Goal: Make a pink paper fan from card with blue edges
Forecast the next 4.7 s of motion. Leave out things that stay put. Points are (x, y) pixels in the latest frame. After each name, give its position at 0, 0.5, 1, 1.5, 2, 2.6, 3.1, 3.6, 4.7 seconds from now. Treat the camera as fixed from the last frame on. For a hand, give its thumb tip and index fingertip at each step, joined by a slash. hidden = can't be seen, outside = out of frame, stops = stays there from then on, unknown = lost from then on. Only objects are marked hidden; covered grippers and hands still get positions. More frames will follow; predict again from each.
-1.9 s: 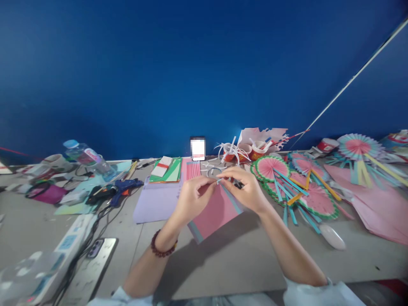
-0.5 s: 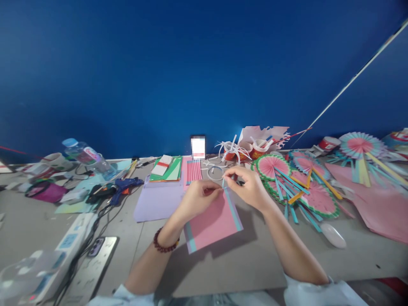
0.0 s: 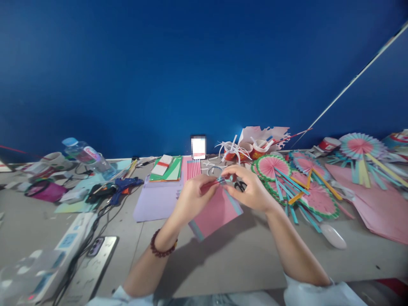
pink card with blue edges: (215, 212) (216, 208) (218, 217) (219, 213) (215, 199) (214, 200) (214, 207) (217, 210) (214, 201)
left hand: (217, 184)/(220, 183) (217, 181)/(219, 182) (213, 179)/(213, 176) (213, 178)/(216, 176) (213, 182)/(218, 178) (216, 180)/(218, 173) (216, 178)/(218, 179) (217, 182)/(219, 184) (213, 179)/(215, 177)
right hand: (227, 184)/(221, 176) (226, 182)/(221, 174) (227, 183)/(220, 173) (224, 183)/(218, 172) (224, 179)/(220, 179) (224, 180)/(220, 180) (223, 181)/(217, 180) (228, 178)/(223, 178) (230, 171)/(223, 167)

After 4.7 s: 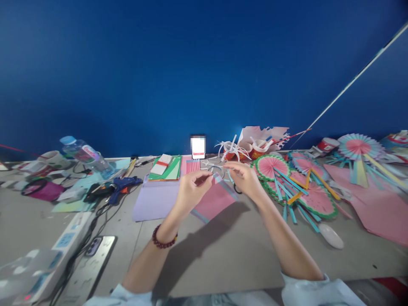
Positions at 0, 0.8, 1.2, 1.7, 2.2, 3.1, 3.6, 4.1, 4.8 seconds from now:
pink card with blue edges: (214, 200) (214, 202) (213, 201) (217, 207) (216, 199) (218, 206) (220, 197) (213, 196) (214, 193)
left hand: (212, 178)/(214, 177) (212, 178)/(215, 178) (212, 179)/(215, 179) (214, 180)/(215, 179) (217, 180)/(219, 181) (216, 183)/(222, 181) (217, 181)/(220, 179) (213, 181)/(219, 180) (213, 183)/(217, 182)
right hand: (229, 170)/(223, 167) (234, 170)/(226, 168) (233, 169)/(228, 157) (224, 179)/(216, 171) (220, 184)/(216, 174) (221, 179)/(219, 175) (223, 176)/(223, 177) (222, 175)/(222, 175) (220, 178)/(221, 180)

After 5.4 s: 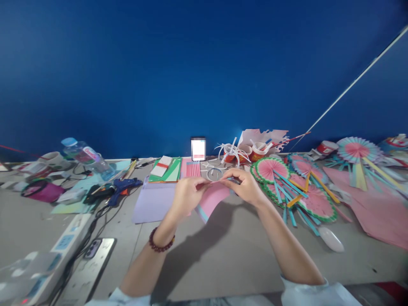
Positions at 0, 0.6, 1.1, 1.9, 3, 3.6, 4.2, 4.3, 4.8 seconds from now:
pink card with blue edges: (212, 198) (218, 195) (218, 194) (218, 194) (218, 202) (220, 211) (216, 209) (215, 208) (213, 202)
left hand: (208, 184)/(213, 185) (212, 185)/(213, 185) (211, 184)/(208, 189) (212, 183)/(213, 172) (216, 185)/(214, 178) (212, 179)/(212, 174) (211, 183)/(210, 180) stops
right hand: (221, 180)/(221, 182) (220, 180)/(221, 184) (220, 182)/(221, 185) (221, 181)/(221, 184) (218, 186)/(215, 187) (216, 185)/(218, 190) (216, 184)/(214, 186) stops

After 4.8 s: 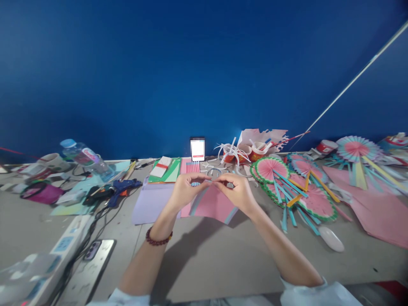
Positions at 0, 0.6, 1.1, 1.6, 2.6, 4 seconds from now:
pink card with blue edges: (213, 202) (214, 199) (216, 204) (212, 200) (212, 197) (207, 208)

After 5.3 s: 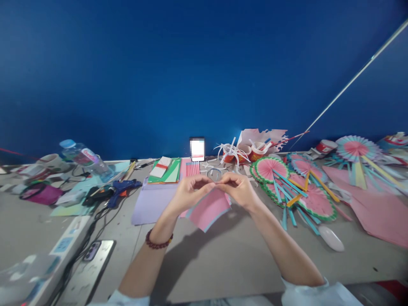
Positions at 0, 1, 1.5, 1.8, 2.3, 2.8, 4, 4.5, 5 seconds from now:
pink card with blue edges: (208, 208) (211, 208) (214, 207) (211, 212) (212, 212) (204, 201) (203, 193) (209, 186) (212, 191)
left hand: (215, 185)/(214, 186) (211, 182)/(209, 183) (212, 183)/(210, 183) (214, 184)/(212, 185) (210, 179)/(207, 184) (197, 170)/(194, 175) (190, 167)/(186, 171) (192, 170)/(191, 172) (205, 183)/(207, 179)
right hand: (215, 185)/(218, 187) (213, 187)/(213, 183) (213, 184)/(215, 188) (212, 187)/(212, 188) (212, 186)/(213, 189) (219, 192)/(215, 183) (228, 182)/(225, 177) (231, 176)/(231, 167) (231, 176)/(230, 173)

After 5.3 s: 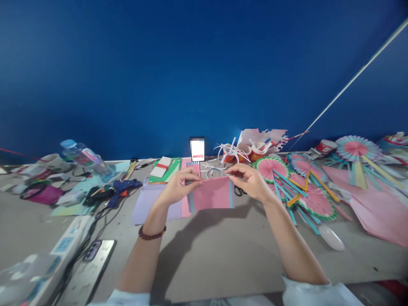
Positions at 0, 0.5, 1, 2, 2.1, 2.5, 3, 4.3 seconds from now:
pink card with blue edges: (212, 195) (212, 198) (212, 197) (210, 199) (209, 199) (206, 193) (207, 193) (207, 184)
left hand: (204, 182)/(205, 184) (206, 186)/(210, 186) (206, 181)/(206, 185) (201, 175)/(198, 169) (199, 173)/(197, 168) (193, 170)/(191, 168) (191, 171)/(191, 165) (214, 178)/(212, 172)
right hand: (230, 176)/(225, 173) (230, 177)/(222, 175) (228, 181)/(220, 176) (220, 181)/(218, 180) (221, 182)/(218, 177) (226, 176)/(220, 171) (226, 174)/(222, 169) (217, 182)/(208, 174)

